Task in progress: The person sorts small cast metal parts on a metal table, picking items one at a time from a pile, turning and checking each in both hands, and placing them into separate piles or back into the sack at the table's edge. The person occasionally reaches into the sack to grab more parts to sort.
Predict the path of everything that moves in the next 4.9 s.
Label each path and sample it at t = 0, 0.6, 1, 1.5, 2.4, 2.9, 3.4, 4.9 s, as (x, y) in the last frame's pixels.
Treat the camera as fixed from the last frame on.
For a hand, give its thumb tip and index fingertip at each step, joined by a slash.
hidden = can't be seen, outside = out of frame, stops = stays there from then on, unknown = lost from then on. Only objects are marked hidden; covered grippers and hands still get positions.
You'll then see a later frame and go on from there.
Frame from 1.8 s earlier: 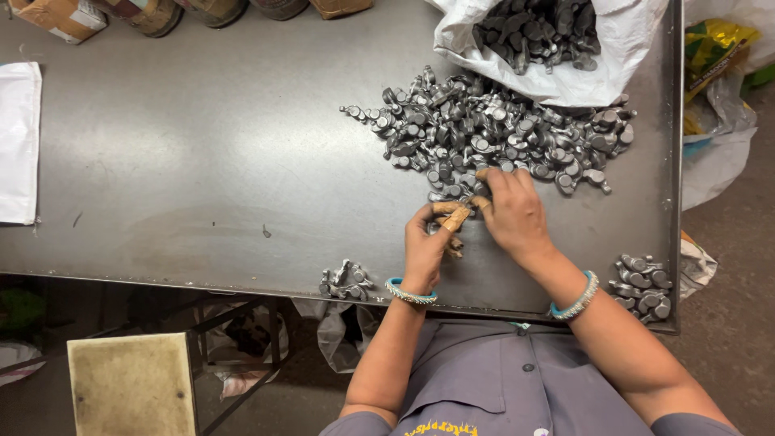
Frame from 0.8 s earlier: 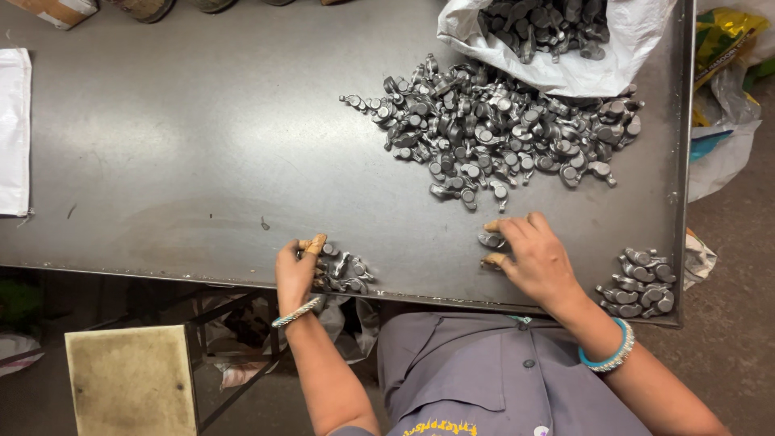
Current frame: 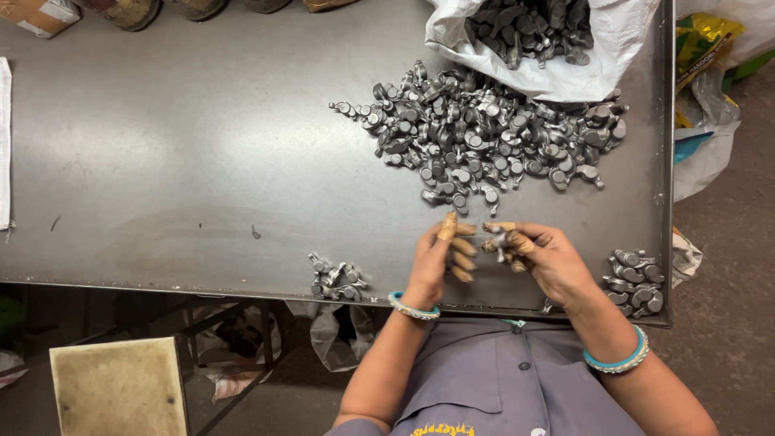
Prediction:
small cast metal rocker part: (496, 243) (485, 251) (478, 257) (468, 263) (469, 272) (469, 277) hidden (465, 240)
small cast metal rocker part: (489, 195) (494, 197) (512, 239) (480, 249) hidden hidden hidden hidden
small cast metal rocker part: hidden hidden (470, 199) (470, 199) (509, 236) (479, 259) hidden (469, 224)
left hand: (448, 223)/(469, 231) (433, 204)/(415, 184) (471, 229)/(466, 213) (464, 231)/(485, 236) (466, 237)/(474, 218) (464, 235)/(488, 241) (451, 253)/(460, 244) (461, 195)/(483, 205)
right hand: (512, 236)/(494, 228) (487, 209)/(491, 187) (525, 241)/(513, 225) (498, 243)/(495, 230) (527, 235)/(520, 221) (503, 253)/(492, 240) (510, 226)/(504, 212) (543, 206)/(531, 197)

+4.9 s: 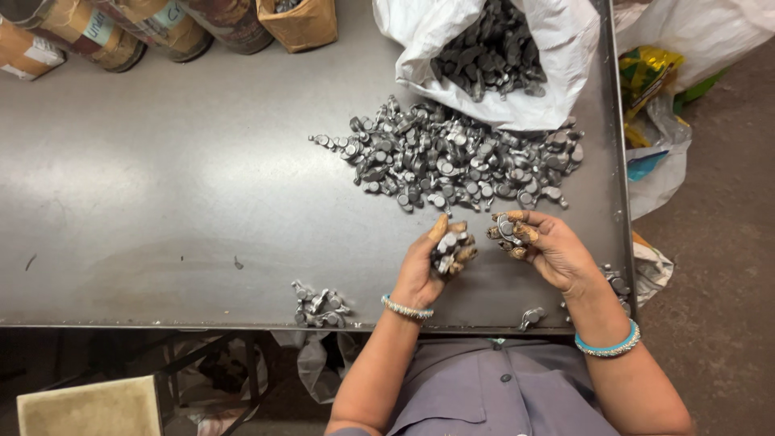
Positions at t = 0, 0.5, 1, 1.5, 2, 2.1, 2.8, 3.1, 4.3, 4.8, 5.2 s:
small cast metal rocker part: (506, 228) (516, 215) (445, 264) hidden hidden hidden hidden hidden hidden hidden hidden
small cast metal rocker part: hidden hidden hidden hidden (510, 204) (519, 225) (482, 277) (461, 279) (460, 293) (478, 289) (465, 292)
small cast metal rocker part: hidden hidden hidden hidden hidden hidden hidden (517, 209) (530, 229) (491, 268) (479, 268)
left hand: (439, 217)/(461, 226) (522, 74)/(497, 40) (442, 253)/(435, 253) (435, 308)/(426, 294) (391, 305)/(381, 291) (429, 296)/(414, 276) (477, 242)/(496, 258) (468, 240)/(481, 256) (466, 248)/(485, 268) (481, 240)/(506, 261) (472, 247)/(496, 258)
right hand: (517, 225)/(506, 216) (528, 215)/(519, 198) (473, 244)/(472, 225) (503, 172)/(509, 156) (518, 220)/(523, 194) (529, 229)/(532, 199) (508, 246)/(510, 231) (526, 207)/(522, 187) (548, 232)/(534, 224) (537, 238)/(539, 217) (545, 233)/(534, 215)

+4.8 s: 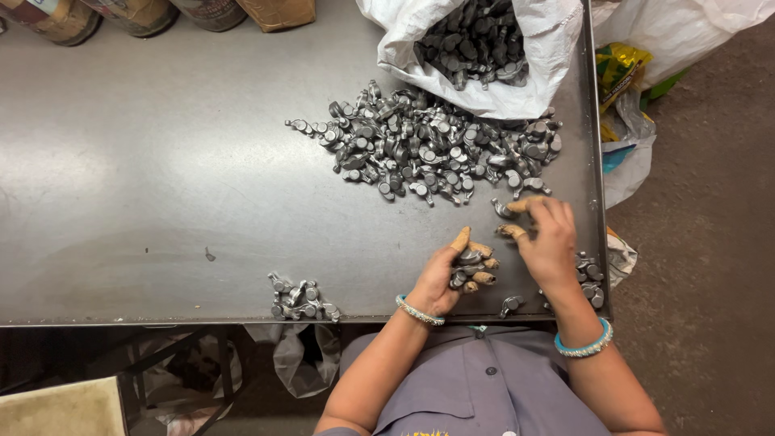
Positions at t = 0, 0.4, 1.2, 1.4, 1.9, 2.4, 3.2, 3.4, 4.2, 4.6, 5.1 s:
small cast metal rocker part: (501, 210) (509, 216) (481, 228) (470, 223) hidden hidden hidden hidden hidden hidden hidden
small cast metal rocker part: hidden hidden hidden hidden (506, 201) (480, 238) (485, 240) (483, 248) (477, 248) (378, 258) (327, 288)
small cast metal rocker part: hidden hidden hidden hidden hidden hidden hidden hidden hidden (477, 202) (486, 234)
left hand: (461, 231)/(485, 251) (452, 237)/(476, 248) (470, 219)/(482, 213) (463, 215)/(470, 205) (327, 269)/(323, 252) (450, 117)/(452, 104) (471, 254)/(470, 240) (466, 254)/(467, 245) (462, 259)/(459, 243) (399, 266)/(396, 252) (324, 290)/(319, 277)
right hand: (515, 228)/(517, 207) (522, 223)/(512, 206) (520, 205)/(517, 193) (531, 195)/(540, 163) (509, 213)/(507, 193) (484, 238)/(480, 231) (501, 241)/(495, 225) (498, 246)/(490, 233) (497, 258)/(498, 231) (487, 219)/(479, 188) (488, 243)/(497, 220)

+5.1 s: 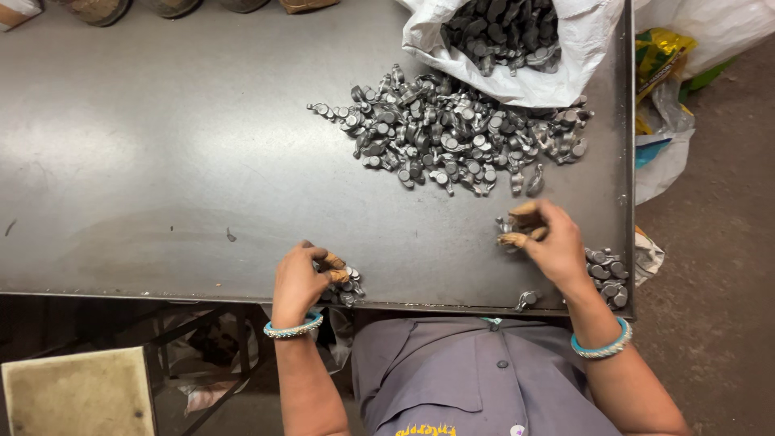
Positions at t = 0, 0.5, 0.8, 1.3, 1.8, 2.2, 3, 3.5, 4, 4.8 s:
small cast metal rocker part: (506, 226) (533, 235) (486, 242) (472, 238) (479, 232) (354, 243) (309, 253) stops
small cast metal rocker part: (517, 182) (517, 182) (517, 182) (522, 194) (518, 236) (516, 238) (511, 245) (455, 253) (492, 253) (454, 241)
small cast metal rocker part: (535, 182) (535, 182) (535, 182) (535, 182) (535, 182) (535, 182) (535, 182) (537, 184) (531, 233) hidden
bunch of cast metal parts: hidden hidden hidden hidden hidden hidden hidden (564, 135) (564, 135) (548, 168)
left hand: (340, 275)/(335, 262) (467, 236)/(473, 230) (472, 219)/(499, 234) (469, 216)/(484, 221) (475, 215)/(489, 214) (368, 241)/(356, 231) (476, 241)/(474, 220) (449, 225)/(472, 243) (488, 224)/(515, 235) (475, 240)/(478, 220)
right hand: (507, 236)/(518, 213) (547, 234)/(527, 222) (517, 216)/(513, 200) (514, 207)/(530, 190) (514, 254)/(527, 230) (518, 251)/(530, 232) (528, 247)/(511, 237) (530, 189)/(551, 173) (546, 230)/(532, 220) (533, 189)/(556, 138)

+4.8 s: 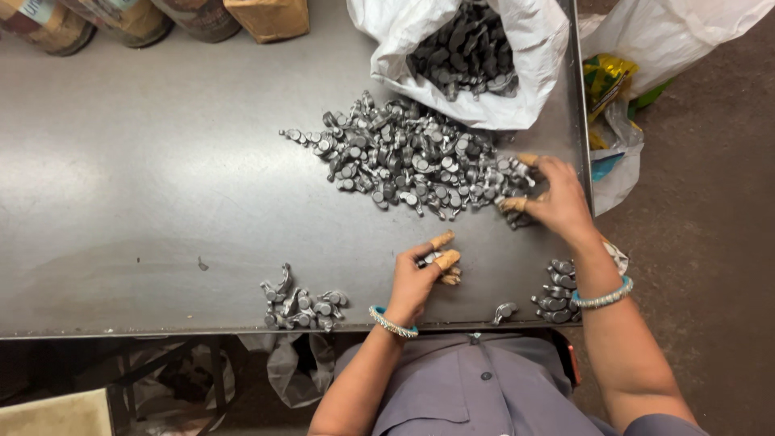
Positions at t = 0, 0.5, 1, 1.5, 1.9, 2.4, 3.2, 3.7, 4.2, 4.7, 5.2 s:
bunch of cast metal parts: (515, 184) (490, 218) (487, 210) stops
small cast metal rocker part: hidden (504, 254) (514, 259) (469, 278) (432, 258) hidden hidden hidden hidden hidden hidden
small cast metal rocker part: hidden hidden hidden hidden (502, 247) (476, 268) (444, 267) hidden hidden hidden hidden
small cast metal rocker part: hidden hidden hidden hidden hidden hidden (503, 250) (434, 259) (438, 265) hidden hidden
small cast metal rocker part: hidden hidden hidden hidden hidden hidden (477, 248) (477, 247) (505, 246) (459, 269) (438, 262)
small cast metal rocker part: hidden hidden hidden hidden hidden hidden hidden hidden hidden (510, 226) (498, 254)
left hand: (451, 256)/(453, 236) (453, 262)/(455, 246) (445, 266)/(453, 251) (455, 245)/(480, 259) (416, 232)/(439, 243) (457, 245)/(480, 253) (432, 239)/(457, 247) (408, 231)/(433, 245) (416, 235)/(440, 249) (440, 240)/(468, 254) (417, 238)/(445, 247)
right hand: (502, 204)/(520, 156) (496, 271)/(516, 235) (520, 267)/(523, 241) (498, 273)/(500, 254) (493, 258)/(505, 241) (499, 256)/(493, 236) (516, 260)/(510, 243) (461, 258)/(490, 229) (513, 256)/(511, 234) (523, 238)/(517, 209) (498, 265)/(500, 242)

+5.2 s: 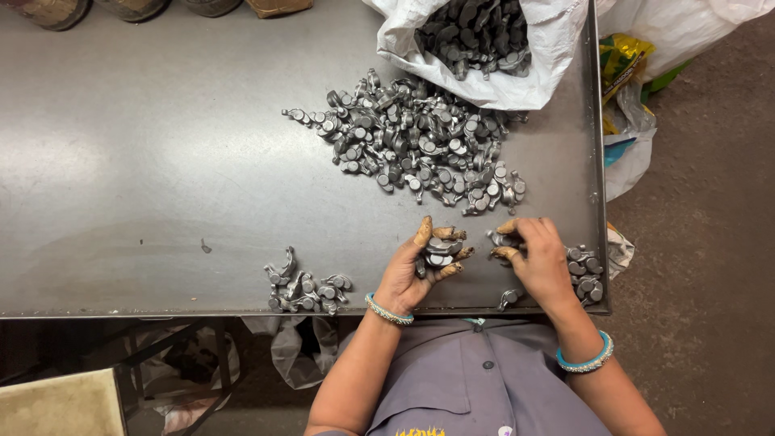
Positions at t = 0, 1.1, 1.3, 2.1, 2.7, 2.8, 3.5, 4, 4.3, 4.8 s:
small cast metal rocker part: hidden hidden (501, 201) (497, 243) hidden hidden hidden hidden hidden hidden
small cast metal rocker part: hidden hidden hidden (519, 193) (519, 193) (521, 190) (514, 234) (492, 247) (470, 251) (437, 250)
small cast metal rocker part: hidden hidden hidden hidden hidden hidden (504, 207) (504, 207) (498, 211) (509, 250)
left hand: (422, 223)/(450, 233) (481, 138)/(494, 141) outside (477, 252)/(474, 238) (474, 224)/(466, 198) (475, 218)/(466, 179) (487, 233)/(479, 212) (477, 241)/(476, 236) (459, 234)/(468, 242) (436, 216)/(451, 232)
right hand: (503, 252)/(507, 228) (506, 213)/(508, 185) (501, 210)/(499, 190) (514, 247)/(514, 227) (518, 201)/(535, 177) (523, 198)/(539, 177) (522, 245)/(546, 226) (509, 255)/(517, 231) (508, 231)/(508, 208) (502, 259)/(509, 238)

